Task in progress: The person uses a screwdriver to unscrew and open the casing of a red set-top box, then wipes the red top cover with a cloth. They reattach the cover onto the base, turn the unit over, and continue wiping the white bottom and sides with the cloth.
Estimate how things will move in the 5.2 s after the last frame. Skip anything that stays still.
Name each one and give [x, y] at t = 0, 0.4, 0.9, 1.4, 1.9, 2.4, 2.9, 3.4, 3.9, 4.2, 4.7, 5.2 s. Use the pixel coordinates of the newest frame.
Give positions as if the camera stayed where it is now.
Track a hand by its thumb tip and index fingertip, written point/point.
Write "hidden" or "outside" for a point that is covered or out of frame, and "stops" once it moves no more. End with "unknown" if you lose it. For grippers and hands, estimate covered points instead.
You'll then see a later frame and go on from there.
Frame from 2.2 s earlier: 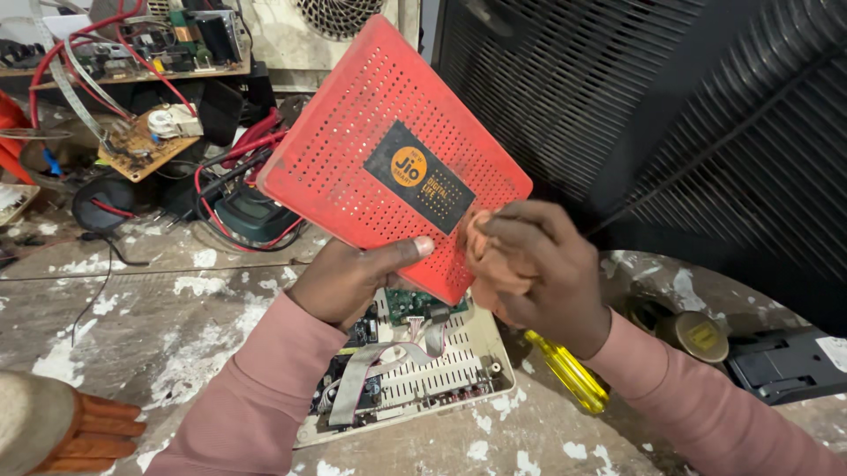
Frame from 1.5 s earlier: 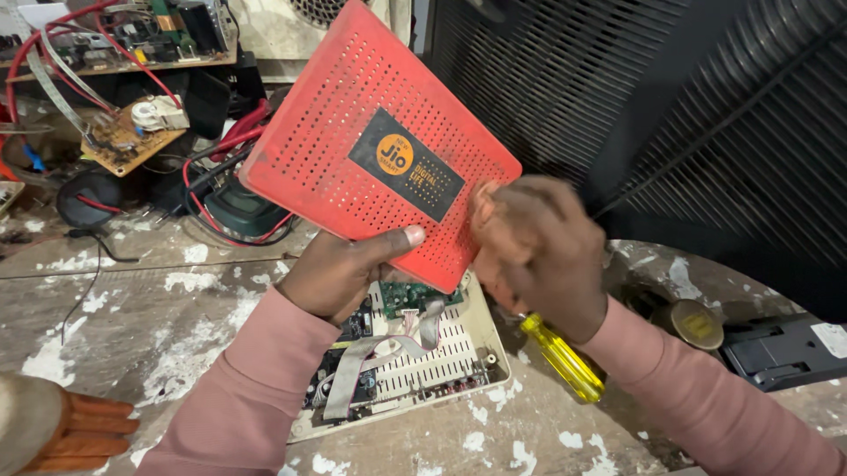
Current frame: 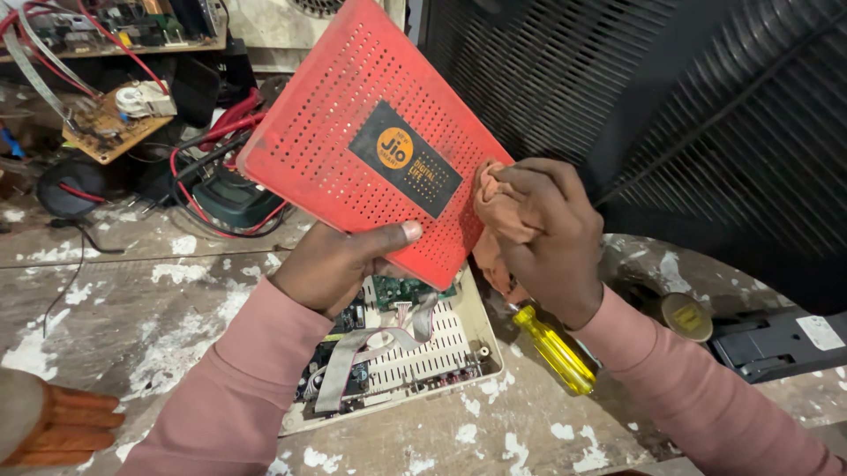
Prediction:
red perforated set-top box cover: [379, 140] [376, 137] [375, 135] [376, 135] [376, 135] [373, 135] [370, 135] [371, 134] [376, 139] [382, 146] [385, 150] [357, 133]
orange cloth: [503, 222] [483, 238] [479, 243] [476, 247] [472, 251] [478, 245] [475, 248] [474, 249] [485, 246] [500, 223] [498, 223] [488, 235]
left hand: [408, 230]/[418, 201] [409, 228]/[415, 203] [408, 227]/[414, 199] [409, 227]/[419, 198] [409, 226]/[419, 199] [410, 225]/[417, 193] [408, 223]/[415, 192] [410, 224]/[416, 192] [410, 229]/[417, 195] [413, 233]/[421, 200] [413, 234]/[419, 201] [397, 212]/[401, 185]
right hand: [487, 216]/[499, 177] [478, 232]/[484, 195] [464, 241]/[474, 202] [466, 245]/[472, 206] [464, 253]/[467, 214] [470, 247]/[475, 209] [465, 248]/[473, 212] [462, 253]/[468, 215] [467, 247]/[475, 205] [483, 215]/[493, 179] [482, 218]/[487, 180] [470, 234]/[472, 196]

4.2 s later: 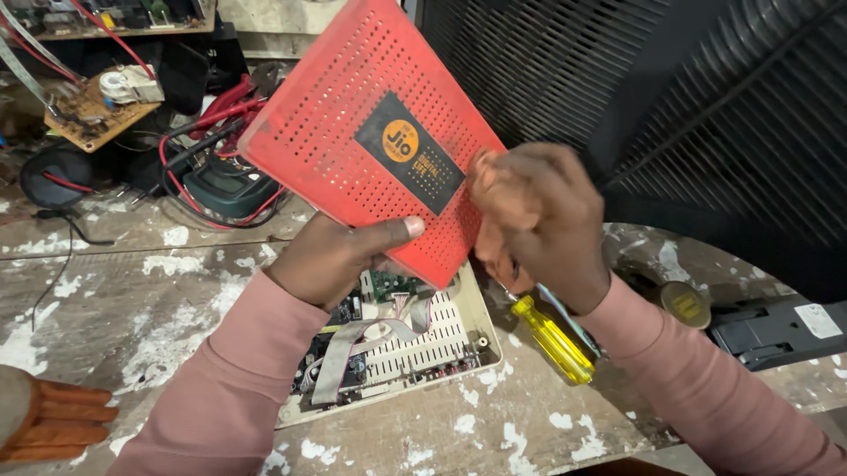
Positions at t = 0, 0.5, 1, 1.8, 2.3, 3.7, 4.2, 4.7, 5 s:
red perforated set-top box cover: [379, 132] [382, 136] [353, 118] [351, 108] [369, 117] [406, 95] [400, 92] [400, 111] [417, 112]
orange cloth: [500, 212] [498, 212] [488, 224] [506, 248] [509, 239] [498, 200] [497, 192] [501, 194] [447, 230]
left hand: [412, 222]/[419, 189] [411, 223]/[417, 190] [395, 201]/[398, 172] [396, 186]/[406, 174] [412, 211]/[411, 164] [376, 183]/[401, 155] [377, 176]/[404, 150] [388, 192]/[405, 149] [398, 206]/[413, 183]
right hand: [483, 204]/[493, 166] [481, 206]/[487, 167] [469, 223]/[472, 183] [481, 217]/[480, 172] [495, 196]/[485, 170] [509, 196]/[513, 153] [513, 196]/[513, 147] [510, 186]/[514, 139] [467, 240]/[462, 199]

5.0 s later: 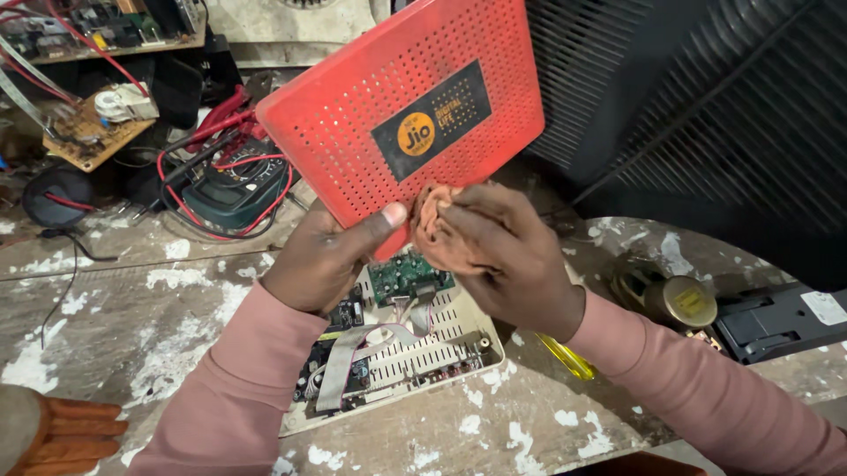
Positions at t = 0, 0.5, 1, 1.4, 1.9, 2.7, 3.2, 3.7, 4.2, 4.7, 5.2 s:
red perforated set-top box cover: [410, 116] [412, 121] [408, 120] [405, 121] [399, 112] [372, 114] [375, 110] [378, 109] [381, 106] [435, 122] [433, 173]
orange cloth: [445, 233] [438, 237] [458, 212] [502, 185] [431, 225] [437, 201] [447, 195] [448, 196] [475, 210] [493, 217] [515, 206]
left hand: [395, 211]/[409, 187] [397, 208]/[413, 193] [394, 207]/[410, 188] [396, 208]/[412, 179] [382, 203]/[398, 184] [343, 159]/[360, 122] [346, 163]/[357, 122] [348, 166]/[362, 128] [351, 166]/[375, 123] [317, 171]/[353, 143] [382, 219]/[406, 194]
right hand: [465, 242]/[458, 202] [462, 245]/[451, 208] [481, 234]/[462, 191] [515, 187]/[504, 137] [452, 246]/[425, 209] [469, 213]/[447, 164] [480, 202]/[456, 156] [481, 205]/[457, 163] [485, 194]/[500, 126] [504, 202]/[506, 162] [516, 188]/[512, 169]

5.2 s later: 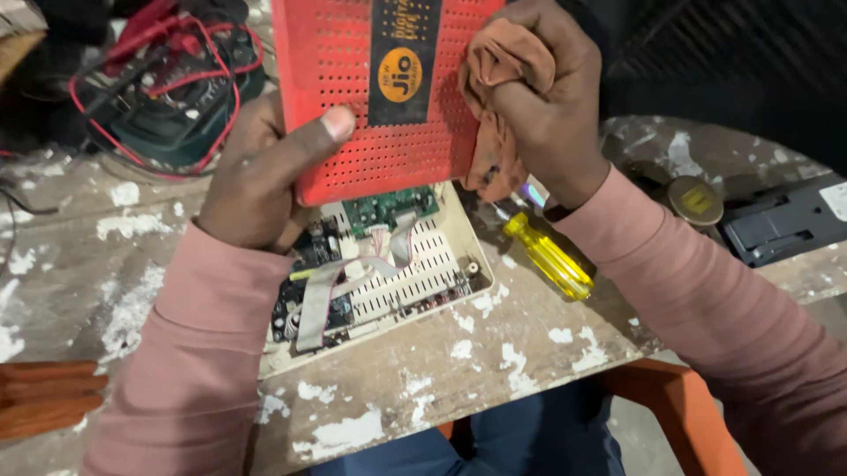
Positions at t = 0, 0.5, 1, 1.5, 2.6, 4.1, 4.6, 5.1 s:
red perforated set-top box cover: [397, 59] [369, 101] [336, 101] [345, 81] [307, 40] [275, 36] [279, 34] [288, 38]
orange cloth: [500, 99] [480, 111] [442, 107] [443, 109] [441, 112] [421, 138] [413, 152] [407, 179]
left hand: [337, 121]/[367, 89] [318, 92]/[322, 74] [300, 73]/[301, 52] [328, 87]/[333, 59] [336, 109]/[327, 43] [359, 138]/[371, 99] [360, 141]/[374, 100] [362, 144]/[376, 111]
right hand: [501, 76]/[495, 49] [490, 85]/[517, 38] [434, 109]/[446, 69] [449, 105]/[446, 69] [431, 121]/[437, 80] [417, 148]/[426, 104] [405, 162]/[409, 116] [413, 173]/[406, 127]

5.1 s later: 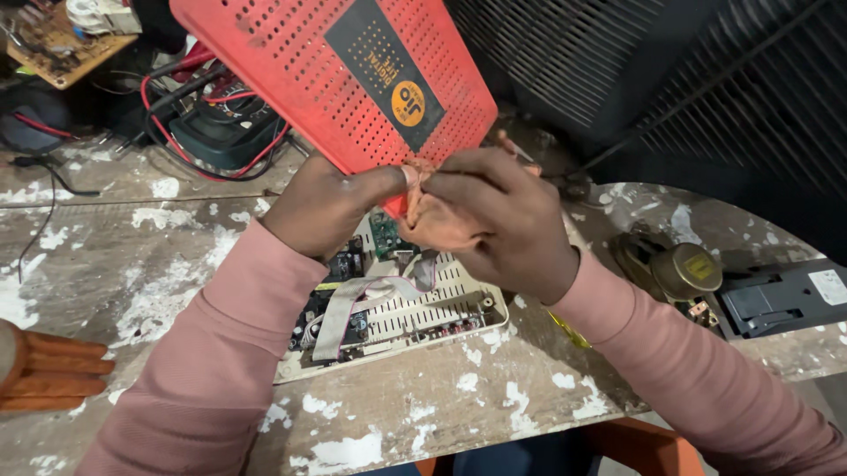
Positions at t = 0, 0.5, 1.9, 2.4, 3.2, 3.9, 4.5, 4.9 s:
red perforated set-top box cover: [355, 77] [348, 77] [470, 121] [478, 126] [230, 62] [270, 105] [265, 124] [307, 156]
orange cloth: [439, 214] [451, 186] hidden hidden [467, 152] [284, 159] outside hidden
left hand: [403, 177]/[419, 150] [398, 171]/[416, 150] [389, 94]/[372, 62] [400, 95]/[370, 53] [265, 60]/[360, 53] [293, 66]/[361, 76] [322, 62]/[352, 84] [350, 82]/[377, 162]
right hand: [445, 209]/[447, 168] [447, 188]/[461, 148] [494, 142]/[482, 113] [461, 138]/[465, 100] [462, 176]/[483, 113] [298, 175]/[235, 129] outside outside

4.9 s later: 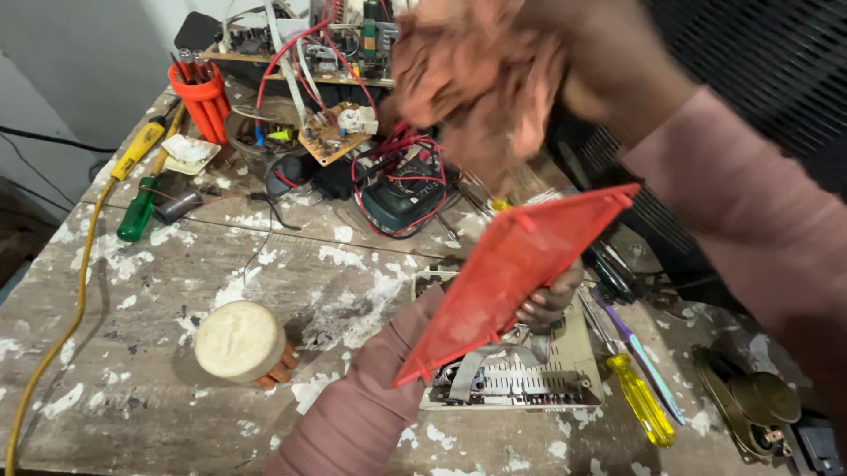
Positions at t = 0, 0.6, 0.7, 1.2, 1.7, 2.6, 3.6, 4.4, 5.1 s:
red perforated set-top box cover: [510, 275] [498, 235] [514, 240] [610, 257] [593, 172] [553, 225] [521, 236] [515, 245] [515, 253]
orange cloth: [476, 82] [522, 170] stops
left hand: [556, 239]/[557, 289] [524, 246]/[544, 277] [525, 246]/[547, 274] [522, 214]/[551, 225] [487, 203]/[506, 194] [457, 247]/[463, 246] [423, 261]/[436, 257] [411, 270]/[430, 256] [416, 277]/[425, 277]
right hand: outside [552, 114]/[530, 82] [622, 125]/[570, 113] [643, 243]/[645, 217] [633, 232]/[618, 223] [618, 258]/[613, 249] [600, 273]/[594, 261] [604, 277]/[596, 262] [600, 282]/[593, 265]

